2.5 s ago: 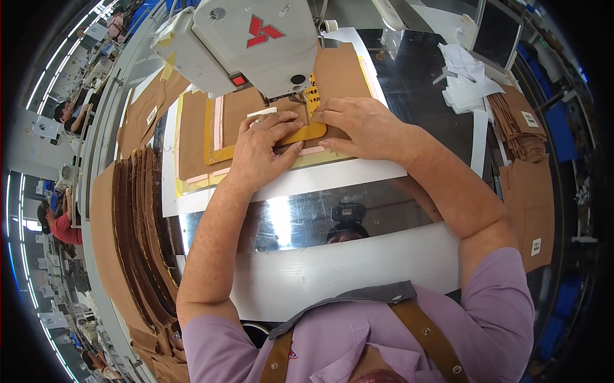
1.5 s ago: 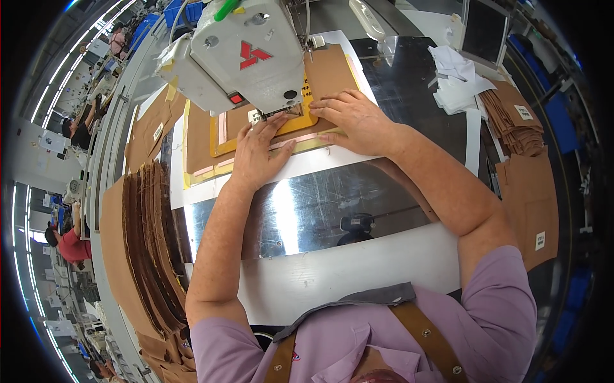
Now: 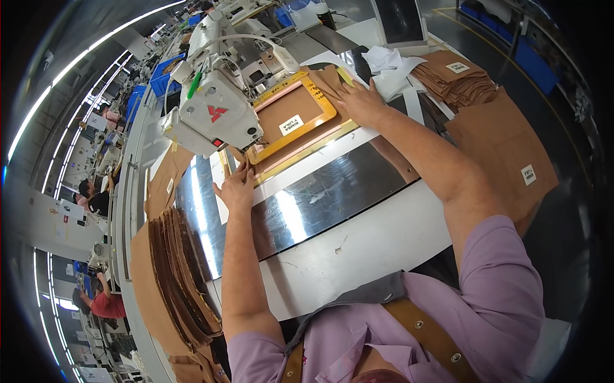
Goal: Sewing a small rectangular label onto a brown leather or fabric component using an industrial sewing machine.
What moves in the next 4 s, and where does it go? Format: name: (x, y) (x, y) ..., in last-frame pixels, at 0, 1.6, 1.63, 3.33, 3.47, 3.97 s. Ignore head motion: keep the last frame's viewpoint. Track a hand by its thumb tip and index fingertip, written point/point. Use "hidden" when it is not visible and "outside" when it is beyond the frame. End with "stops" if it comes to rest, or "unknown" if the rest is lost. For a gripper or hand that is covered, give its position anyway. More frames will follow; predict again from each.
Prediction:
brown fabric panel with labelled pocket: (291, 123) (391, 145) (406, 142) (501, 156) stops
white backing strip: hidden hidden hidden (340, 186) (318, 203) (296, 154)
left hand: (251, 169)/(244, 166) (346, 220)/(357, 207) (361, 219)/(376, 206) (320, 198)/(301, 177) (313, 196)/(309, 184) (271, 170)/(264, 165)
right hand: (341, 102)/(341, 93) (449, 87)/(450, 79) (468, 83)/(469, 75) (347, 179)/(330, 164) (332, 201)/(310, 187) (329, 138)/(334, 134)

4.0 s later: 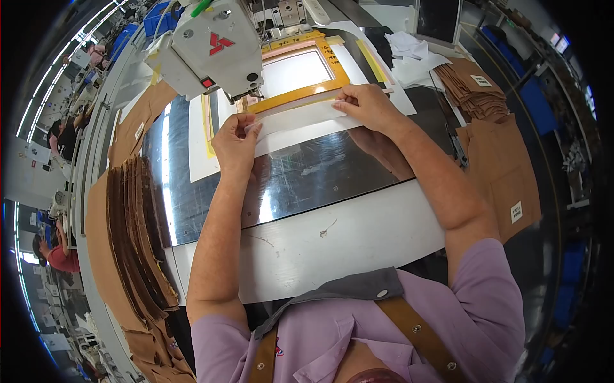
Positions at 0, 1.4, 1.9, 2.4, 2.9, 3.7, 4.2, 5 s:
white backing strip: (296, 117) (287, 115) (290, 128) (288, 129) (288, 133) (303, 146) (305, 143) (297, 115)
second white backing strip: hidden hidden (312, 132) (311, 133) (329, 138) (419, 66) (416, 71) hidden
left hand: (262, 127)/(255, 120) (269, 127)/(269, 122) (275, 132)/(270, 131) (270, 137)/(270, 126) (278, 135)/(279, 125) (267, 124)/(266, 122) (266, 122)/(266, 119) (278, 128)/(270, 115)
right hand: (337, 108)/(342, 106) (313, 121)/(314, 116) (313, 122)/(317, 118) (312, 127)/(322, 120) (308, 135)/(328, 124) (434, 66)/(433, 60) (318, 140)/(319, 97) (331, 133)/(325, 109)

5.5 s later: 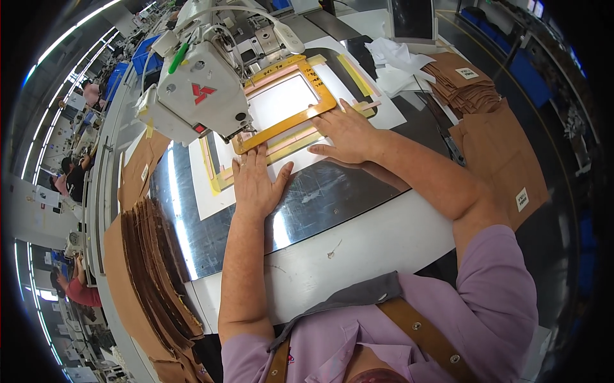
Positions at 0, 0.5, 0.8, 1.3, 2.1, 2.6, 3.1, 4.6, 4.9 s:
plain brown fabric panel: (117, 282) (117, 282) (117, 282) (117, 282) (117, 282) (117, 282) (122, 311) (222, 296) (297, 268)
left hand: (290, 164)/(258, 143) (290, 163)/(259, 143) (291, 162)/(262, 141) (288, 165)/(259, 145) (284, 162)/(258, 141) (257, 159)/(226, 149) (132, 286)/(130, 287) (273, 264)/(273, 247) (284, 256)/(265, 220)
right hand: (312, 149)/(316, 118) (313, 146)/(319, 118) (314, 144)/(321, 116) (311, 148)/(318, 116) (309, 146)/(320, 113) (334, 114)/(348, 89) (336, 109)/(343, 86) (325, 143)/(325, 133) (340, 146)/(342, 129)

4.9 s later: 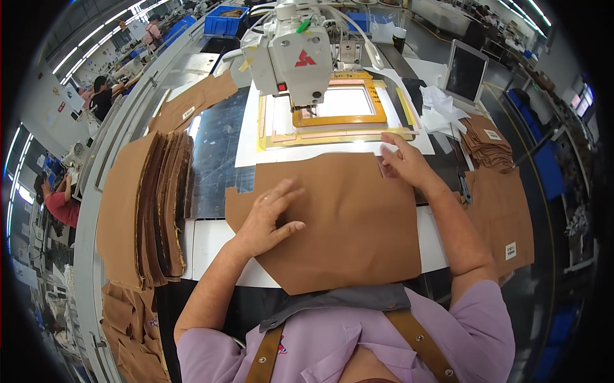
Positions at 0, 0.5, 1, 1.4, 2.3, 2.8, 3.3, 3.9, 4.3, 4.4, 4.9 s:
plain brown fabric panel: (331, 220) (333, 227) (333, 246) (346, 201) (343, 146) (340, 127) (332, 114) (330, 116) (327, 115) (331, 114) (342, 108)
left hand: (301, 227)/(296, 189) (261, 203)/(248, 199) (204, 200)/(200, 199) (272, 154)/(265, 158) (275, 103)/(267, 97) (274, 123)/(267, 112) (284, 126)/(271, 113) (278, 108)/(273, 114) (272, 121)/(267, 115) (277, 138)/(273, 122) (278, 160)/(274, 136)
right hand: (380, 153)/(382, 144) (354, 175)/(360, 154) (432, 158)/(429, 152) (384, 141)/(392, 145) (371, 88)/(377, 95) (381, 100)/(383, 92) (388, 118)/(389, 103) (388, 112)/(391, 99) (388, 114)/(390, 99) (387, 114)/(389, 98) (395, 137)/(396, 119)

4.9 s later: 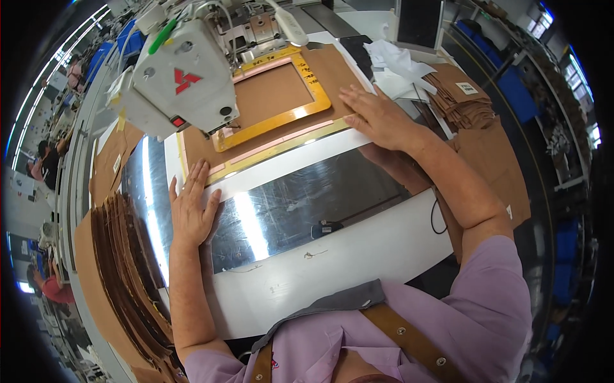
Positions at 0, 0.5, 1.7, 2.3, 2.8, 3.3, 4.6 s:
left hand: (217, 192)/(204, 164) (218, 189)/(204, 163) (201, 187)/(192, 165) (201, 184)/(191, 164) (198, 183)/(187, 167) (196, 184)/(186, 169) (191, 183)/(185, 173)
right hand: (348, 117)/(345, 93) (350, 132)/(349, 100) (344, 130)/(345, 105) stops

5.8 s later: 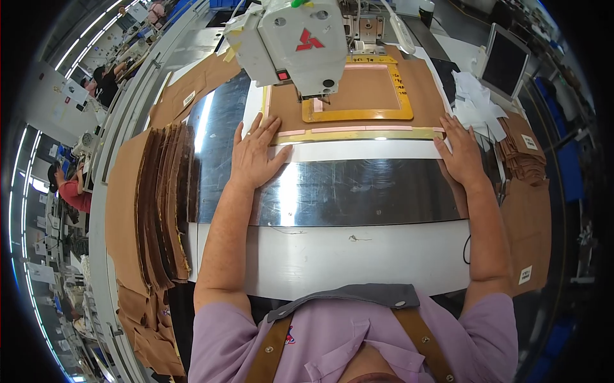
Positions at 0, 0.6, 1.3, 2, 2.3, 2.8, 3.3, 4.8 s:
right hand: (438, 140)/(444, 118) (437, 140)/(440, 117) (434, 145)/(437, 119) (434, 145)/(438, 118) (435, 145)/(439, 119) (438, 145)/(440, 120) (434, 142)/(437, 118) (522, 146)/(523, 147)

